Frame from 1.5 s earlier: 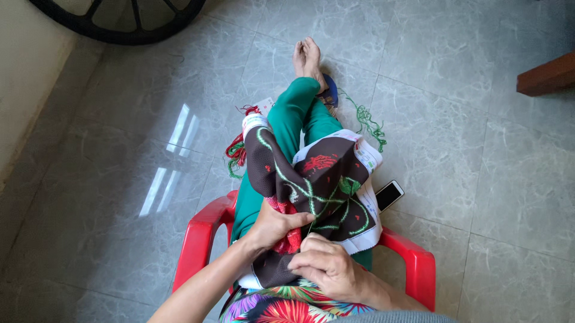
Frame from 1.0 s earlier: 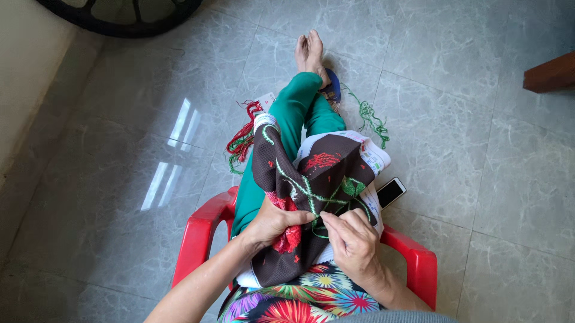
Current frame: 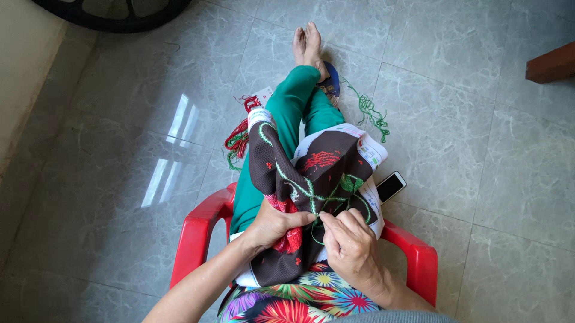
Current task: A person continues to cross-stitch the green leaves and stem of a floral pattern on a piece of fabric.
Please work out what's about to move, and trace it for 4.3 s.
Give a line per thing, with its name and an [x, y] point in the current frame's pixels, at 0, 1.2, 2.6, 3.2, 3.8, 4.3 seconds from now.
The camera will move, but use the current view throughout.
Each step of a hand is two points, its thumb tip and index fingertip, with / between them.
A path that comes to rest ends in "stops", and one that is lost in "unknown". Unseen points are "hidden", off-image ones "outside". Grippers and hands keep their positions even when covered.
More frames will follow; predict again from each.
needle with green thread: [319, 215] [319, 216] [322, 218] [314, 204] [292, 240] [322, 217]
left hand: [316, 215]/[313, 195] [313, 214]/[311, 200] [316, 215]/[314, 193] [310, 201]/[310, 182] [312, 203]/[309, 184] [311, 209]/[314, 191]
right hand: [332, 220]/[321, 212] [328, 217]/[321, 213] [327, 217]/[329, 211] [319, 213]/[314, 207] [279, 276]/[278, 277] [330, 225]/[326, 216]

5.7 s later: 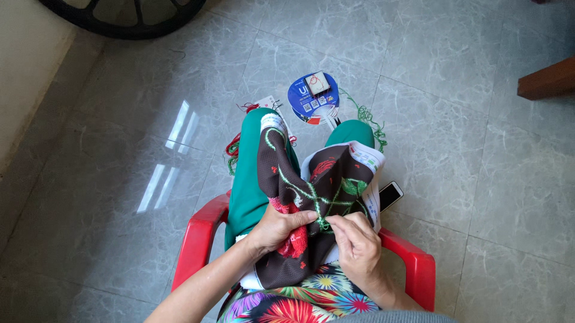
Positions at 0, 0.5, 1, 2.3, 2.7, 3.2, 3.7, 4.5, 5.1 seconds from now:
needle with green thread: [324, 219] [324, 220] [324, 220] [289, 234] [298, 243] [328, 230] [311, 250] [327, 223] [329, 223]
right hand: [336, 224]/[329, 217] [336, 225]/[328, 219] [332, 223]/[327, 219] [305, 246]/[289, 235] [282, 279]/[269, 269] [335, 239]/[332, 230] [309, 263]/[302, 262] [337, 231]/[331, 220] [339, 228]/[333, 220]

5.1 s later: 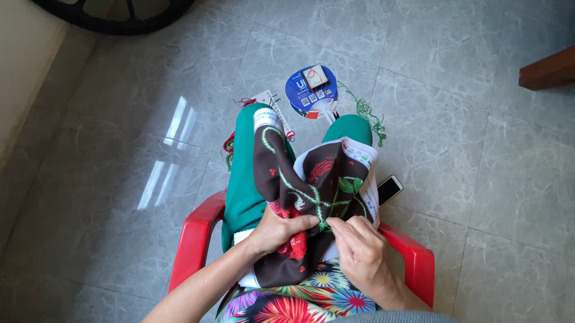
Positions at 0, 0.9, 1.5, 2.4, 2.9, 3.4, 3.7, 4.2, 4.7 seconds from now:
needle with green thread: [325, 220] [323, 221] [323, 222] [315, 213] [316, 211] [309, 223] [306, 233] [301, 239] [305, 242]
left hand: [318, 218]/[316, 202] [315, 217]/[316, 203] [317, 218]/[315, 207] [317, 213]/[315, 199] [312, 214]/[311, 198] [315, 209]/[314, 192] [309, 203]/[311, 188] [315, 212]/[313, 192] [314, 216]/[310, 198]
right hand: [335, 225]/[329, 218] [333, 223]/[327, 219] [332, 225]/[327, 220] [316, 217]/[318, 211] [325, 215]/[318, 210] [309, 225]/[312, 219] [300, 246]/[303, 249] [286, 268]/[287, 268] [303, 258]/[297, 257]

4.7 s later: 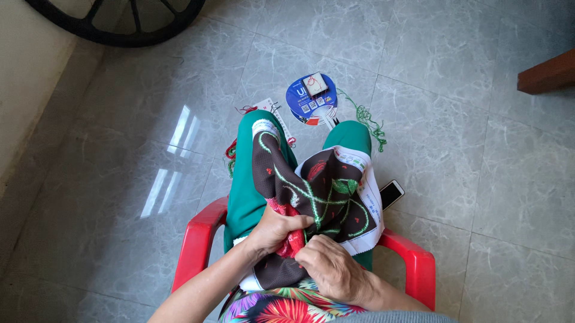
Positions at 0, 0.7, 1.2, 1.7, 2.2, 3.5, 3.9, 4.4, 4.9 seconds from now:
needle with green thread: [305, 243] [339, 180] [290, 249] [320, 220] [321, 218] [319, 214] [318, 216] [318, 218] [321, 221]
right hand: [302, 259]/[297, 259] [351, 175]/[350, 172] [293, 266]/[282, 267] [328, 229]/[324, 218] [329, 228]/[324, 217] [328, 223]/[323, 213] [327, 224]/[322, 215] [328, 226]/[322, 218] [326, 225]/[325, 222]

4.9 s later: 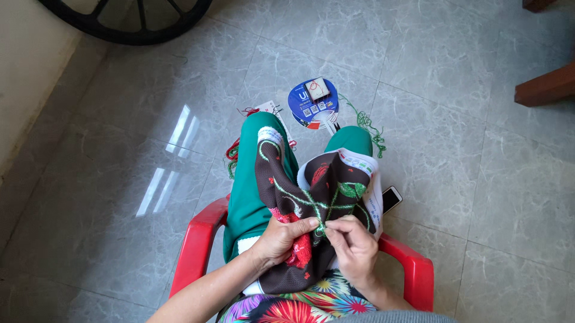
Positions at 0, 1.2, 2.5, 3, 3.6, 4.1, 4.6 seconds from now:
needle with green thread: [324, 224] [355, 190] [325, 224] stops
right hand: [329, 228]/[329, 225] [373, 185]/[368, 186] [333, 231]/[329, 222] [333, 231]/[328, 222] [336, 228]/[329, 222] [338, 232]/[328, 222] [338, 230]/[331, 226]

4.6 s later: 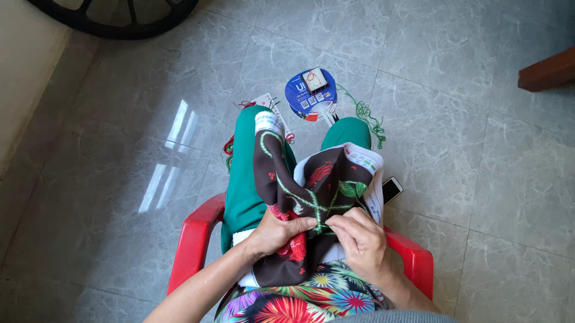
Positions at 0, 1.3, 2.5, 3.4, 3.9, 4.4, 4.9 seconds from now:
dark brown floral cross-stitch fabric: [315, 203] [316, 202] [305, 187] [313, 180] [318, 185] [317, 187] [317, 190]
needle with green thread: [324, 223] [324, 228] [332, 204] [308, 220] [310, 224] [332, 225] [317, 232]
left hand: [316, 220]/[317, 204] [318, 223]/[319, 211] [304, 197]/[305, 181] [314, 190]/[315, 178] [316, 195]/[317, 185] [317, 202]/[317, 190] [324, 209]/[322, 193]
right hand: [334, 225]/[328, 221] [332, 230]/[328, 226] [335, 207]/[339, 201] [300, 235]/[302, 239] [302, 252]/[290, 251] [343, 234]/[337, 229] [323, 238]/[317, 237]

